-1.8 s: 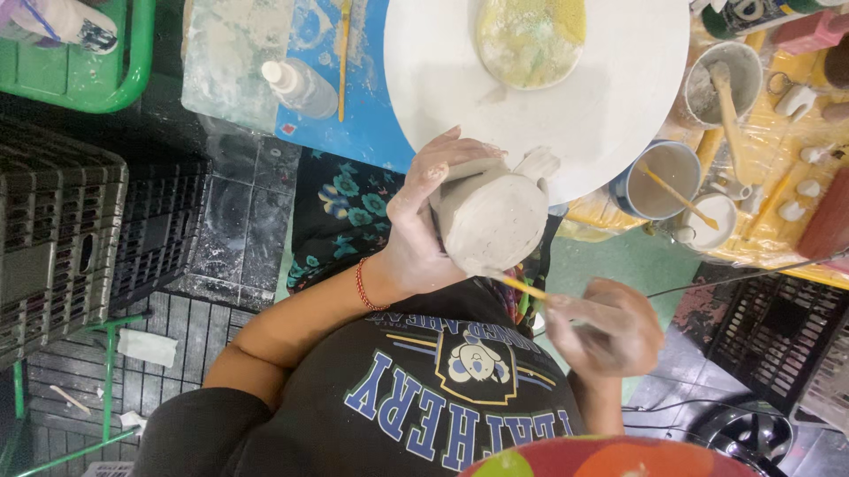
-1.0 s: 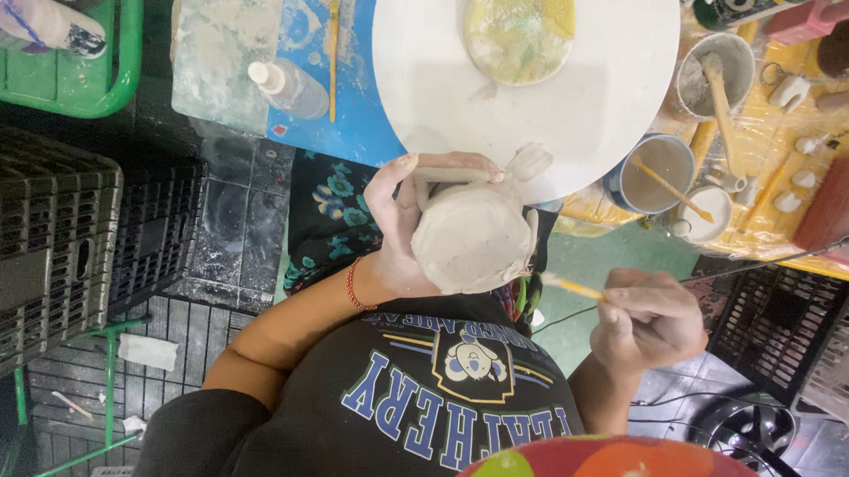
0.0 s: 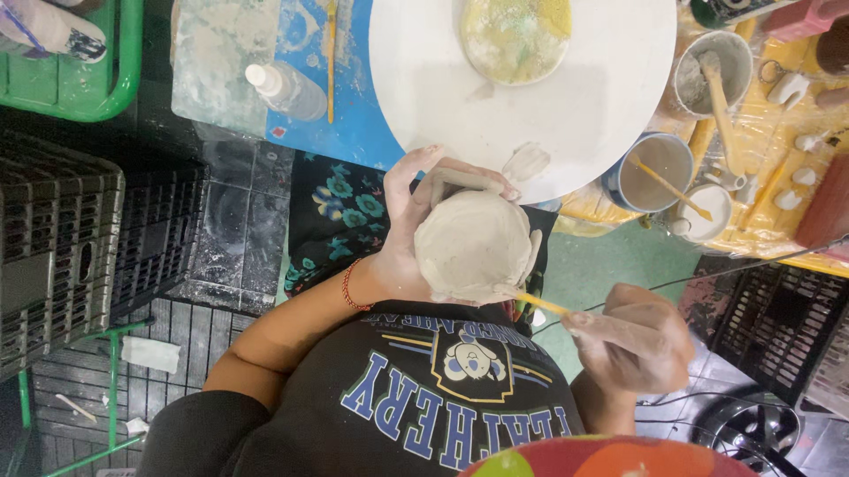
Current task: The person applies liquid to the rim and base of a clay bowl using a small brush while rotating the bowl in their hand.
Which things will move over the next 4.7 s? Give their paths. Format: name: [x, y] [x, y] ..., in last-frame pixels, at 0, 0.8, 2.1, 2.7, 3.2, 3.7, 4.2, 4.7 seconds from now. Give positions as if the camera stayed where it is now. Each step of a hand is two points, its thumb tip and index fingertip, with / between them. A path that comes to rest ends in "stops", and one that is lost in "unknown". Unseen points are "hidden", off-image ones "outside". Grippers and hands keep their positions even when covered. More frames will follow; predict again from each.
gray clay bowl with handle: [474, 242] [473, 225] [478, 226] [474, 224] [471, 225] stops
small yellow brush: [549, 306] [548, 298] [562, 288] [567, 284] [545, 287] [545, 286] [536, 292] [522, 301]
left hand: [532, 271]/[443, 155] [516, 295]/[443, 134] [508, 303]/[462, 137] [506, 296]/[455, 138] [512, 286]/[449, 136] [518, 286]/[426, 147] [523, 275]/[424, 151] [521, 276]/[419, 152]
right hand: [559, 312]/[593, 312] [584, 309]/[600, 305] [595, 301]/[606, 299] [606, 303]/[613, 292] [576, 308]/[587, 306] [576, 304]/[582, 305] [571, 314]/[575, 303] [573, 320]/[574, 311]

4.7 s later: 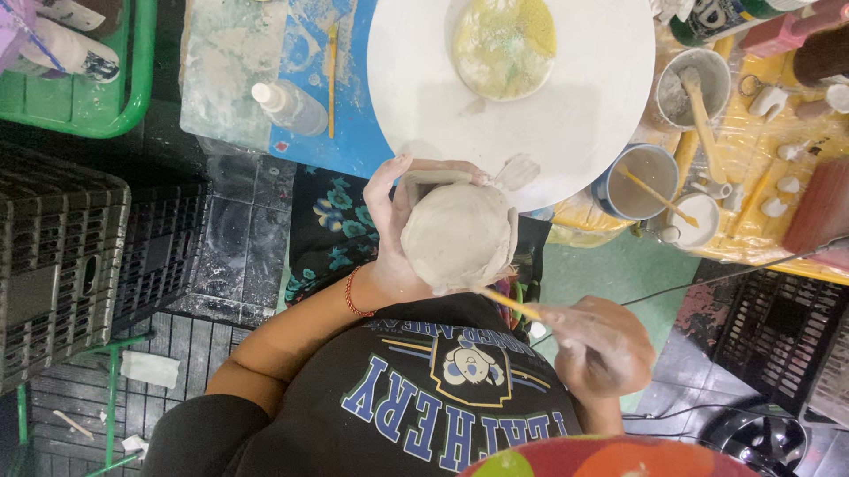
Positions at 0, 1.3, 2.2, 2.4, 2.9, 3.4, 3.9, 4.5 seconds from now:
gray clay bowl with handle: [458, 232] [448, 219] [448, 217] [447, 216] [452, 213] [444, 213] stops
small yellow brush: [515, 305] [484, 304] [520, 287] [499, 273] [521, 279] [537, 289] [506, 279] [507, 264]
left hand: [512, 280]/[410, 162] [503, 238]/[382, 173] [504, 235]/[382, 173] [503, 238]/[380, 176] [509, 228]/[387, 169] [505, 222]/[372, 173] [507, 230]/[379, 168] [502, 223]/[376, 166]
right hand: [564, 321]/[565, 314] [521, 312]/[535, 313] [543, 290]/[550, 297] [521, 279]/[528, 284] [558, 297]/[557, 283] [566, 307]/[567, 294] [527, 281]/[534, 285] [532, 287]/[544, 280]

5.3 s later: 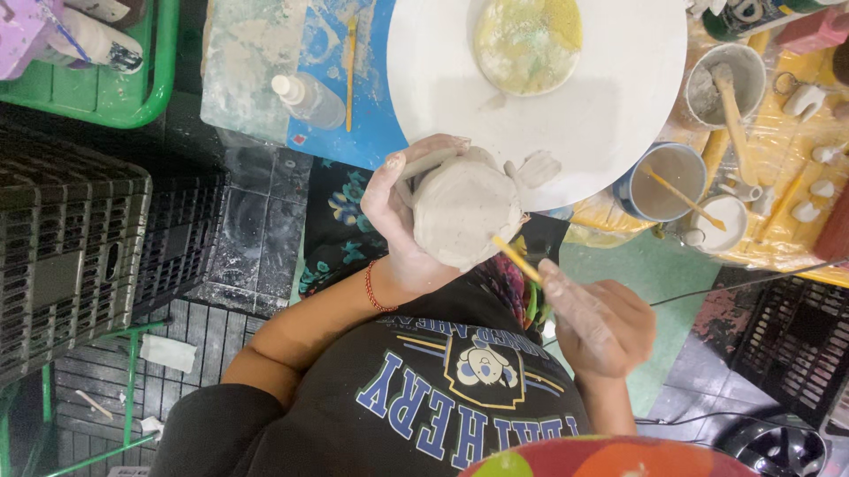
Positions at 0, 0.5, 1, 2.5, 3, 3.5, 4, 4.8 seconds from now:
small yellow brush: [523, 264] [523, 266] [510, 281] [501, 278] [518, 277] [507, 268] [507, 272] [529, 273]
left hand: [522, 215]/[399, 163] [520, 214]/[400, 168] [518, 212]/[401, 169] [513, 207]/[388, 172] [509, 209]/[384, 172] [518, 215]/[396, 166] [518, 219]/[401, 160] [517, 215]/[395, 156]
right hand: [547, 276]/[554, 282] [553, 279]/[553, 284] [544, 298]/[543, 298] [532, 288]/[543, 293] [546, 290]/[552, 300] [538, 286]/[545, 290] [535, 283]/[544, 292] [550, 282]/[555, 281]

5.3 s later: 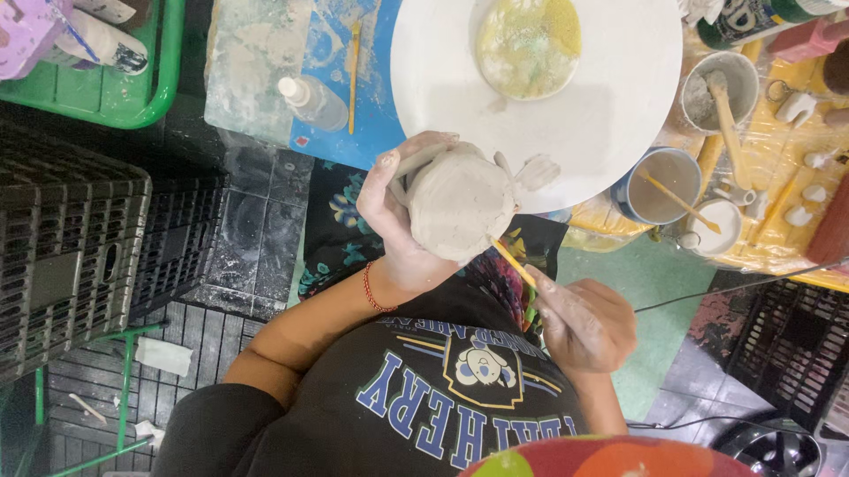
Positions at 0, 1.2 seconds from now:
small yellow brush: [517, 266] [497, 270]
right hand: [534, 292]/[547, 278] [524, 287]/[534, 289]

